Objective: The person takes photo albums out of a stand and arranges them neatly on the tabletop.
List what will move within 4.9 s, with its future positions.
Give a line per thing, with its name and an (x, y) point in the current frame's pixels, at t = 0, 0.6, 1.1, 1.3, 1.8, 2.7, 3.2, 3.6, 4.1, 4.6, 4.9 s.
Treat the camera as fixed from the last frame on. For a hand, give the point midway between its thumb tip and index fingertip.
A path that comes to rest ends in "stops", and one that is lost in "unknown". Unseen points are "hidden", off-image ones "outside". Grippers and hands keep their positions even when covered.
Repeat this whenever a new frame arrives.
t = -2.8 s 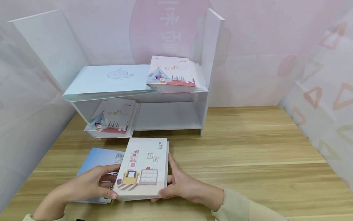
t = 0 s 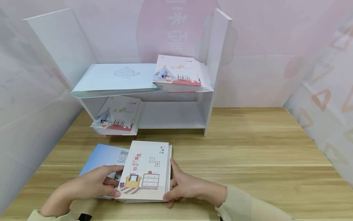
left hand: (120, 179) (119, 179) (116, 171) (115, 168) (108, 154) (88, 129) (86, 122) (87, 120) (89, 120) (91, 120) (92, 120)
right hand: (164, 175) (164, 176) (160, 173) (159, 172) (157, 158) (148, 138) (142, 132) (138, 129) (134, 129) (131, 127) (131, 126)

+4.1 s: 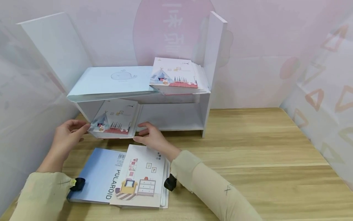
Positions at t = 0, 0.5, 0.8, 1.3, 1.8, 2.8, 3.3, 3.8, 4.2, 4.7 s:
left hand: (85, 123) (88, 124) (89, 124) (89, 125) (88, 128) (90, 129) (91, 127) (91, 125) (90, 126) (94, 127)

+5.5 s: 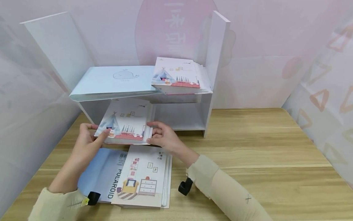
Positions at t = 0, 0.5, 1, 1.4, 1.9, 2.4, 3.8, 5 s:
white photo album with blue tent cover: (126, 120) (130, 121) (136, 121) (142, 123) (149, 124) (156, 126) (180, 143) (189, 161)
left hand: (99, 128) (103, 130) (108, 132) (115, 134) (124, 137) (129, 142) (153, 162) (162, 180)
right hand: (143, 132) (148, 133) (154, 134) (160, 135) (167, 132) (174, 138) (196, 156) (204, 172)

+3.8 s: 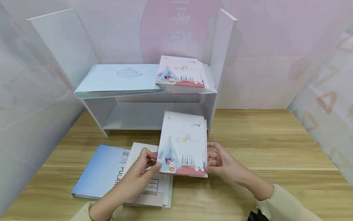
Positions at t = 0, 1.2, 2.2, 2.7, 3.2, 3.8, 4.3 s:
white photo album with blue tent cover: (183, 143) (191, 161) (193, 170) (192, 171) stops
left hand: (156, 161) (164, 179) (166, 188) (167, 191) (167, 189) (161, 176) (157, 161)
right hand: (199, 157) (207, 172) (209, 181) (209, 181) (211, 181) (215, 172) (217, 159)

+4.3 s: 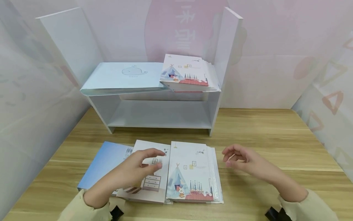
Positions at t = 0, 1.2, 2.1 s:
left hand: (160, 158) (151, 88) (160, 87)
right hand: (220, 158) (224, 92) (212, 93)

